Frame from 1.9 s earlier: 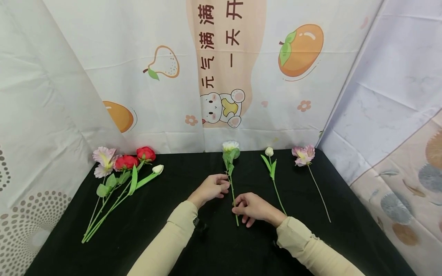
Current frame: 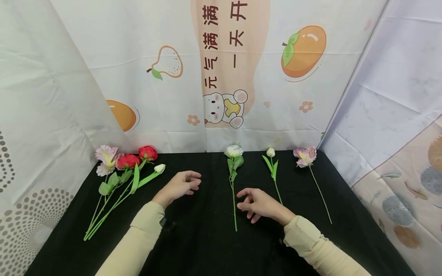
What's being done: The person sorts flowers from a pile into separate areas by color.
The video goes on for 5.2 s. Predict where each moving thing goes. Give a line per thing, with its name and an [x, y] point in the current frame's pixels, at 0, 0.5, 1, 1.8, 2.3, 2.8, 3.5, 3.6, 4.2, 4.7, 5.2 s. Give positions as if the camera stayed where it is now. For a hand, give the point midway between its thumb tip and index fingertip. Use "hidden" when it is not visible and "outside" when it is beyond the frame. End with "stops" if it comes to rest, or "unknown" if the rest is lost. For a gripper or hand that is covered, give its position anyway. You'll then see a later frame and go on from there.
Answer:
red rose: [132, 179] [132, 179] [132, 179] [132, 179] [132, 179] [132, 178] [133, 177] [133, 177] [131, 176] [126, 175] [126, 169]
left hand: [203, 180] [173, 179] [146, 176] [127, 186] [127, 192] [128, 194] [127, 195] [127, 195] [126, 195] [125, 192] [127, 187]
right hand: [241, 203] [241, 202] [240, 203] [234, 205] [226, 210] [221, 213] [222, 217] [222, 217] [221, 219] [218, 218] [217, 217]

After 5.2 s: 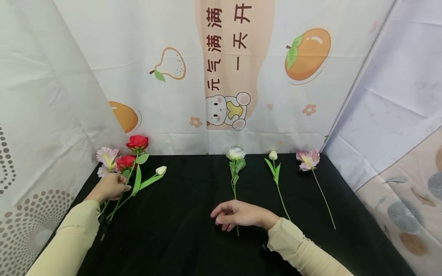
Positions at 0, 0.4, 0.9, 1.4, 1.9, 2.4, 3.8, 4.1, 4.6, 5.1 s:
red rose: [130, 173] [129, 168] [135, 165] [150, 161] [168, 162] [182, 165] [189, 174] [191, 176] [192, 178] [196, 179]
left hand: [128, 189] [131, 182] [139, 178] [155, 175] [175, 175] [188, 178] [192, 181] [193, 184] [194, 186] [198, 187]
right hand: [219, 221] [217, 220] [213, 220] [205, 220] [189, 215] [185, 215] [190, 214] stops

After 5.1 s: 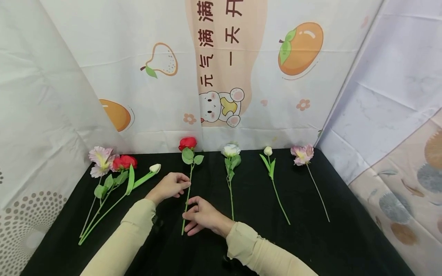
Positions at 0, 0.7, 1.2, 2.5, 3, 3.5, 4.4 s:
left hand: [193, 184] [192, 187] [191, 188] [144, 180] [123, 191] [118, 206] [120, 209]
right hand: [187, 211] [186, 211] [187, 212] [195, 218] [198, 217] [199, 219] [198, 223]

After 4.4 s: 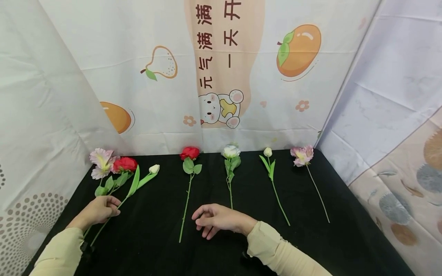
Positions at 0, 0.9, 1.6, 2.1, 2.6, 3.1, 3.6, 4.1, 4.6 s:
white tulip: [126, 199] [136, 185] [178, 171] [203, 165] [217, 165] [223, 164] [231, 166] [243, 166] [260, 168]
left hand: [120, 210] [136, 195] [181, 181] [207, 174] [222, 174] [228, 170] [236, 171] [233, 175] [211, 184]
right hand: [198, 223] [198, 223] [203, 216] [212, 208] [219, 205] [226, 205] [233, 200] [246, 197] [264, 197]

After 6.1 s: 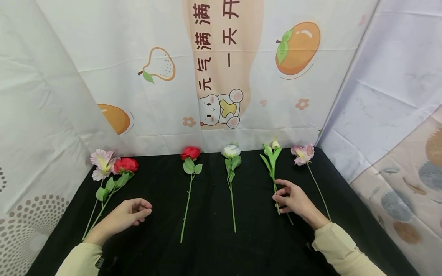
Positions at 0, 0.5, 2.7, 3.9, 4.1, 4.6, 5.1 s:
left hand: [153, 212] [143, 211] [98, 211] [103, 212] [103, 213] [103, 211] [108, 205]

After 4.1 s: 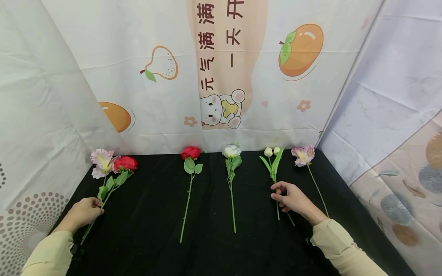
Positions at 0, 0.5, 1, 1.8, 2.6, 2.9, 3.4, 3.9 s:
red rose: [110, 194] [109, 192] [111, 188] [119, 178] [138, 174] [151, 175] [167, 177] [174, 177]
left hand: [103, 211] [103, 209] [108, 203] [120, 194] [143, 191] [157, 191] [175, 191] [181, 191]
right hand: [276, 194] [276, 192] [274, 189] [259, 190] [232, 201] [218, 205] [196, 211] [187, 215]

